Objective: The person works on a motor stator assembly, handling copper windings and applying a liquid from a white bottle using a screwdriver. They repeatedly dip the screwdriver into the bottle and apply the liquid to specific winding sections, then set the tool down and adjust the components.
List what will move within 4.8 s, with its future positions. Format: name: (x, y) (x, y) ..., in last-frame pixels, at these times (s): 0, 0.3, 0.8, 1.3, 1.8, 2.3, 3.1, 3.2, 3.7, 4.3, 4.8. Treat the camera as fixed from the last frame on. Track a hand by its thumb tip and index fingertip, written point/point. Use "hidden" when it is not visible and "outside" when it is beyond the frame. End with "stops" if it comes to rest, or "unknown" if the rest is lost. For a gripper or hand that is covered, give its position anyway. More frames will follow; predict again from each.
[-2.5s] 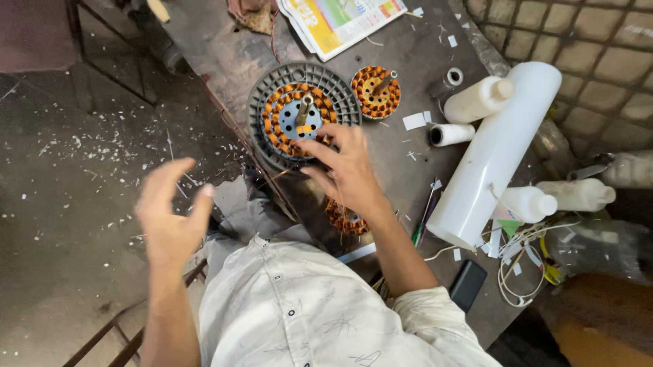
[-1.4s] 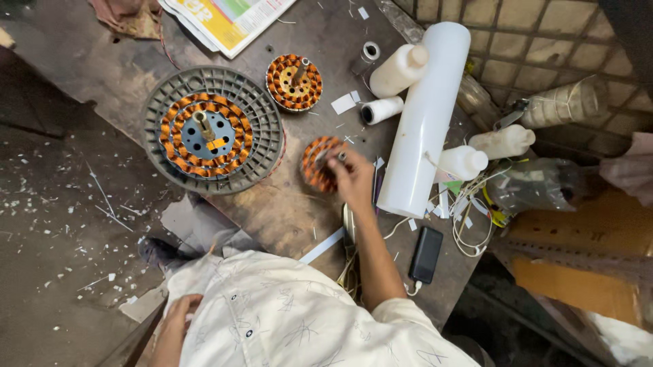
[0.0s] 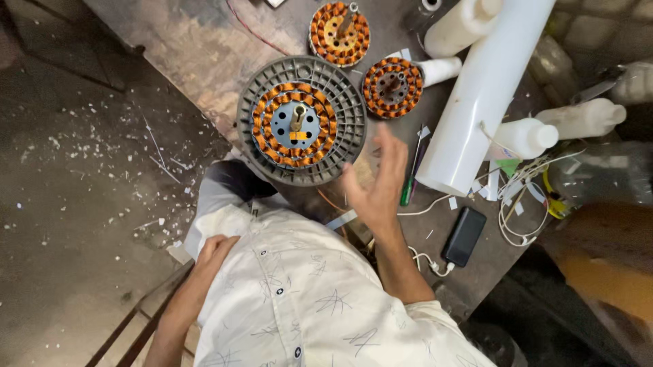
left hand: (226, 268)/(241, 238) (221, 252)/(231, 232) (295, 178)/(295, 149) (323, 173)/(336, 142) (336, 157)/(352, 124) (325, 156)/(352, 125) (329, 156)/(351, 137) (329, 159)/(352, 139) (329, 158)/(353, 137) (332, 174)/(358, 153) (371, 218)/(399, 208)
right hand: (343, 165)/(372, 126) (290, 186)/(289, 168) (333, 203)/(318, 190) (355, 184)/(348, 182) (426, 152)/(424, 143) (345, 157)/(344, 147) (352, 161)/(352, 156) (349, 164)/(348, 162) (342, 168)/(344, 165) (370, 202)/(369, 197) (391, 228)/(392, 220)

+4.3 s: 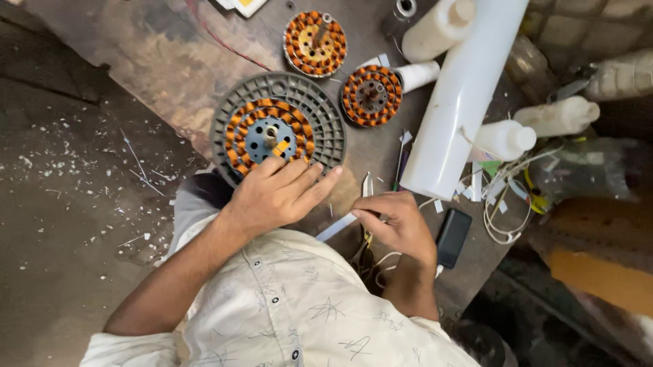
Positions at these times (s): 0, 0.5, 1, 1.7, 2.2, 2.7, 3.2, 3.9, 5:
large copper-wound stator with blue-grey core: (268, 138) (267, 146) (267, 146) (267, 146) (267, 146) (263, 141) (258, 141) (250, 149) (167, 110)
grey ribbed plastic wire spool: (278, 134) (277, 141) (277, 141) (277, 141) (277, 141) (274, 143) (263, 146) (260, 146) (192, 112)
left hand: (314, 190)/(339, 168) (355, 232)/(383, 221) (359, 240)/(389, 226) (366, 259)/(393, 249) (376, 191)/(391, 183) (276, 157)/(280, 144) (146, 173)/(141, 161) (11, 276)/(2, 274) (91, 223)/(1, 221)
right hand: (354, 213)/(353, 208) (377, 239)/(377, 231) (372, 237)/(375, 234) (375, 257)/(380, 252) (391, 156)/(387, 143) (336, 131)/(331, 108) (336, 136)/(333, 119) (328, 146)/(324, 129) (284, 117)/(286, 90)

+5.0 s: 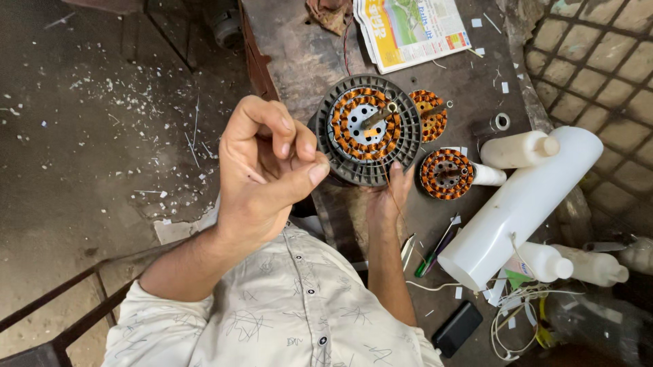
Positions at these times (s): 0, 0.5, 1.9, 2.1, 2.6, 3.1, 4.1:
left hand: (318, 173)/(281, 145) (338, 183)/(317, 163) (335, 194)/(322, 149) (339, 195)/(326, 149) (347, 202)/(333, 162) (350, 209)/(344, 179) (309, 200)/(295, 158)
right hand: (396, 162)/(403, 143) (396, 163)/(402, 144) (396, 159)/(405, 138) (396, 159)/(402, 137) (396, 163)/(400, 144) (396, 164)/(399, 143) (472, 215)/(473, 215)

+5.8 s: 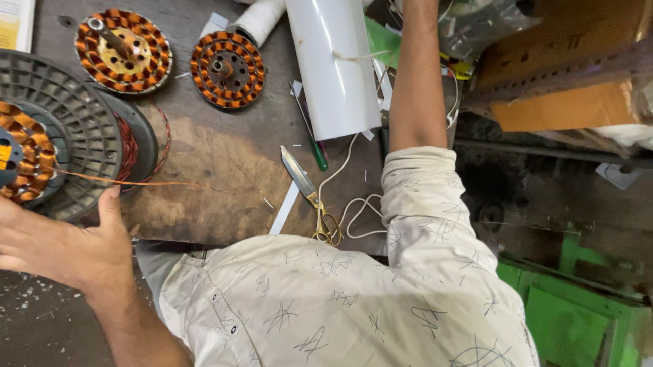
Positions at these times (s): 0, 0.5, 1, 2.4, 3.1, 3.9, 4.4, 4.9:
grey ribbed plastic wire spool: (49, 135) (76, 143) (99, 151) stops
white charging cable: (355, 209) (355, 209) (355, 209) (357, 238) (353, 225) (350, 221) (401, 195) (399, 186)
brass-handled scissors: (312, 197) (312, 197) (312, 197) (312, 197) (298, 196) (294, 189) (295, 207) (293, 199)

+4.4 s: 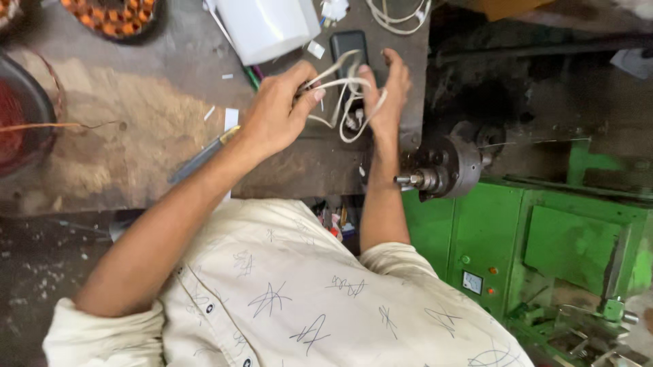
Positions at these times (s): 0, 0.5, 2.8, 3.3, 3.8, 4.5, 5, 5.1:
white charging cable: (345, 97) (346, 91) outside stops
brass-handled scissors: (227, 139) (216, 127) stops
off-white plastic bottle: outside outside outside outside outside (205, 164) (174, 182) (176, 184)
round white bottle cap: hidden hidden hidden hidden hidden (169, 169) (143, 182) (156, 177)
left hand: (349, 71)/(341, 63) (368, 99)/(360, 35) (169, 232)/(147, 207) (222, 171)/(198, 134) (271, 206)/(267, 192) (204, 199)/(152, 143) (163, 207)/(103, 172) (163, 208)/(108, 173)
right hand: (357, 42)/(391, 15) (307, 96)/(367, 24) unknown

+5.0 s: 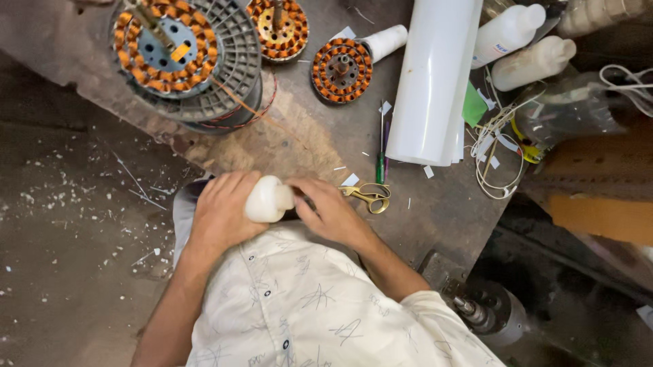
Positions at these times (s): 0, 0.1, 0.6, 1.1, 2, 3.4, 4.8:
off-white plastic bottle: (265, 200) (263, 201) (262, 207) (263, 208) (230, 207) (235, 191) (351, 132)
round white bottle cap: (285, 197) (284, 196) (290, 201) (296, 194) (353, 135) (353, 135) hidden
green-handled screwdriver: (381, 156) (381, 156) (381, 156) (381, 156) (382, 135) (271, 203) (417, 128)
purple pen: (387, 145) (387, 145) (387, 145) (387, 145) (395, 128) (373, 144) (373, 144)
left hand: (268, 217)/(258, 174) (265, 217)/(258, 176) (269, 220)/(261, 178) (272, 220)/(266, 178) (259, 218)/(241, 174) (256, 203)/(236, 163) (364, 148)/(366, 90)
right hand: (293, 199)/(289, 178) (296, 208)/(293, 175) (286, 208)/(282, 181) (296, 209)/(286, 185) (366, 162)/(377, 147) (284, 235)/(281, 217) (432, 130)/(445, 121)

